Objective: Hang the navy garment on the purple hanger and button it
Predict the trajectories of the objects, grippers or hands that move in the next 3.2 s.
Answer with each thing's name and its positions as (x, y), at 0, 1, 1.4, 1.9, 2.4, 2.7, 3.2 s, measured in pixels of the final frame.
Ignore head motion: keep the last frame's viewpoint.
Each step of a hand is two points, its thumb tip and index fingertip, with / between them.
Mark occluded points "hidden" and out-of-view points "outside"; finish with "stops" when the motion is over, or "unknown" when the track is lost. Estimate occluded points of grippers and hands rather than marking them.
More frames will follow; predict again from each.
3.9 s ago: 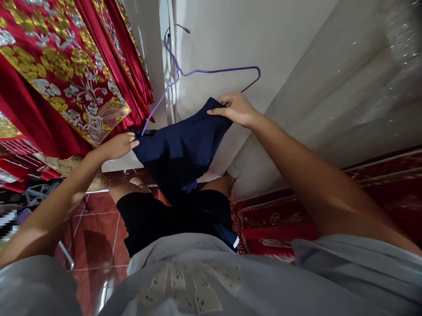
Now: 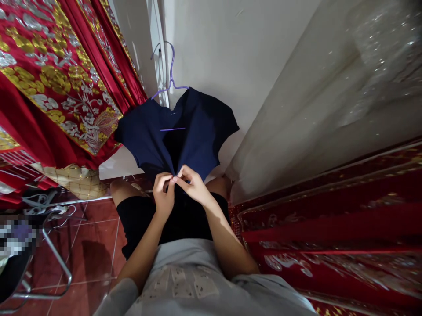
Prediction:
navy garment: (181, 140) (180, 142) (179, 143) (176, 143) (170, 145) (176, 147) (172, 141)
left hand: (175, 180)/(176, 179) (177, 181)/(178, 179) (176, 181)/(177, 180) (177, 181)/(179, 180) (177, 177)/(180, 177) (175, 119)/(178, 114) (128, 92)/(129, 98)
right hand: (172, 179)/(180, 180) (175, 179)/(173, 178) (174, 180)/(175, 178) (181, 175)/(181, 174) (176, 93)/(180, 95) (182, 109)/(181, 108) (178, 143)/(177, 144)

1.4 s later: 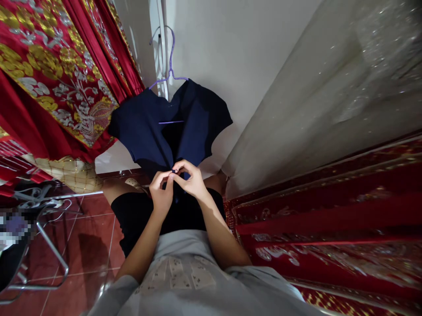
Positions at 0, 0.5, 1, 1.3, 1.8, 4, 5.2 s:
navy garment: (177, 136) (174, 136) (168, 138) (174, 140) (169, 135) (173, 156) (197, 135)
left hand: (173, 175)/(174, 173) (174, 175)/(176, 173) (174, 171)/(177, 171) (174, 110)/(177, 106) (124, 80)/(125, 87) unknown
right hand: (171, 174)/(172, 172) (179, 169)/(178, 168) (175, 83)/(179, 86) (181, 100)/(180, 99) (175, 136)/(175, 138) (177, 120)/(184, 127) unknown

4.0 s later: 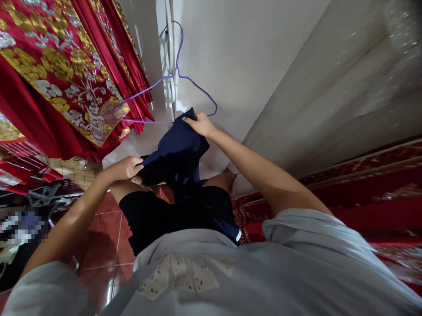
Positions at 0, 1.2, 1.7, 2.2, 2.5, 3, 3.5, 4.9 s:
navy garment: (179, 154) (205, 132) (185, 137) (195, 115) (170, 150) (151, 167) (177, 134) (189, 126)
purple wire hanger: (177, 75) (182, 64) (175, 67) (163, 84) (153, 97) (151, 103) (134, 72) (168, 44)

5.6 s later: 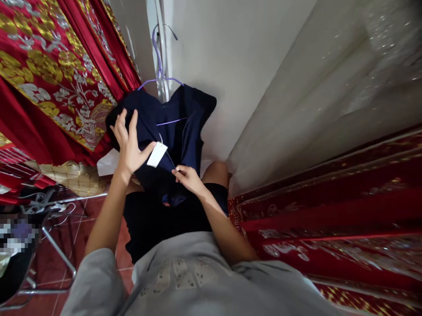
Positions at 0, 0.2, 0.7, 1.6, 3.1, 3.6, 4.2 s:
navy garment: (171, 136) (180, 140) (181, 140) (179, 136) (180, 136) (181, 136) (169, 130)
left hand: (159, 141)/(141, 118) (160, 160)/(153, 149) (178, 191)/(178, 185) (180, 193)/(181, 194) (180, 193)/(182, 195) (180, 194)/(181, 196) (184, 189)/(182, 194)
right hand: (172, 170)/(177, 177) (171, 184)/(176, 189) (179, 193)/(178, 196) (183, 190)/(183, 189) (182, 190)/(184, 191) (186, 184)/(186, 187) (179, 78)/(180, 86)

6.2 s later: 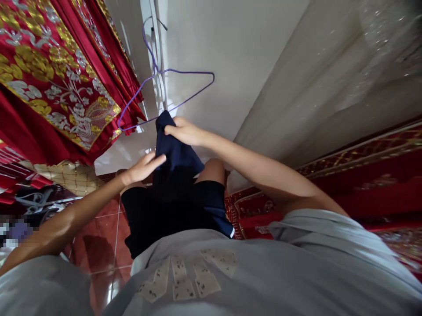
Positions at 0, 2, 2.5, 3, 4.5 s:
navy garment: (175, 158) (183, 112) (163, 167) (158, 132) (168, 131)
purple wire hanger: (160, 74) (145, 58) (133, 93) (183, 55) (169, 69)
left hand: (166, 156)/(166, 158) (138, 95)/(130, 91) (154, 98)/(148, 107) (123, 103)/(133, 105) (163, 170)/(155, 162)

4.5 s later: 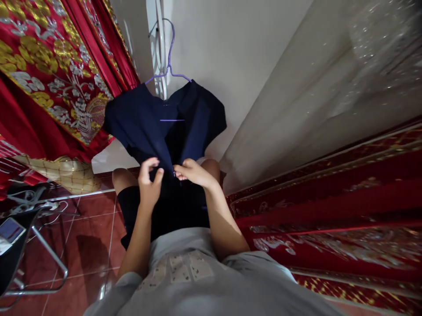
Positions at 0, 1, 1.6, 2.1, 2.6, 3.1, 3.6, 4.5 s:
navy garment: (168, 132) (178, 132) (179, 130) (180, 130) (179, 126) (179, 135) (169, 120) (171, 129)
left hand: (162, 170)/(154, 161) (170, 171)/(163, 159) (172, 172)/(164, 163) (174, 174)/(166, 170) (191, 173)/(190, 172) (189, 87)/(179, 92) (150, 55)/(148, 62) (132, 60)/(132, 73)
right hand: (171, 167)/(179, 178) (171, 165)/(169, 164) (172, 170)/(173, 169) (179, 152)/(177, 155) (188, 67)/(183, 75) (184, 87)/(183, 92) (173, 126)/(173, 128) (175, 131)/(181, 135)

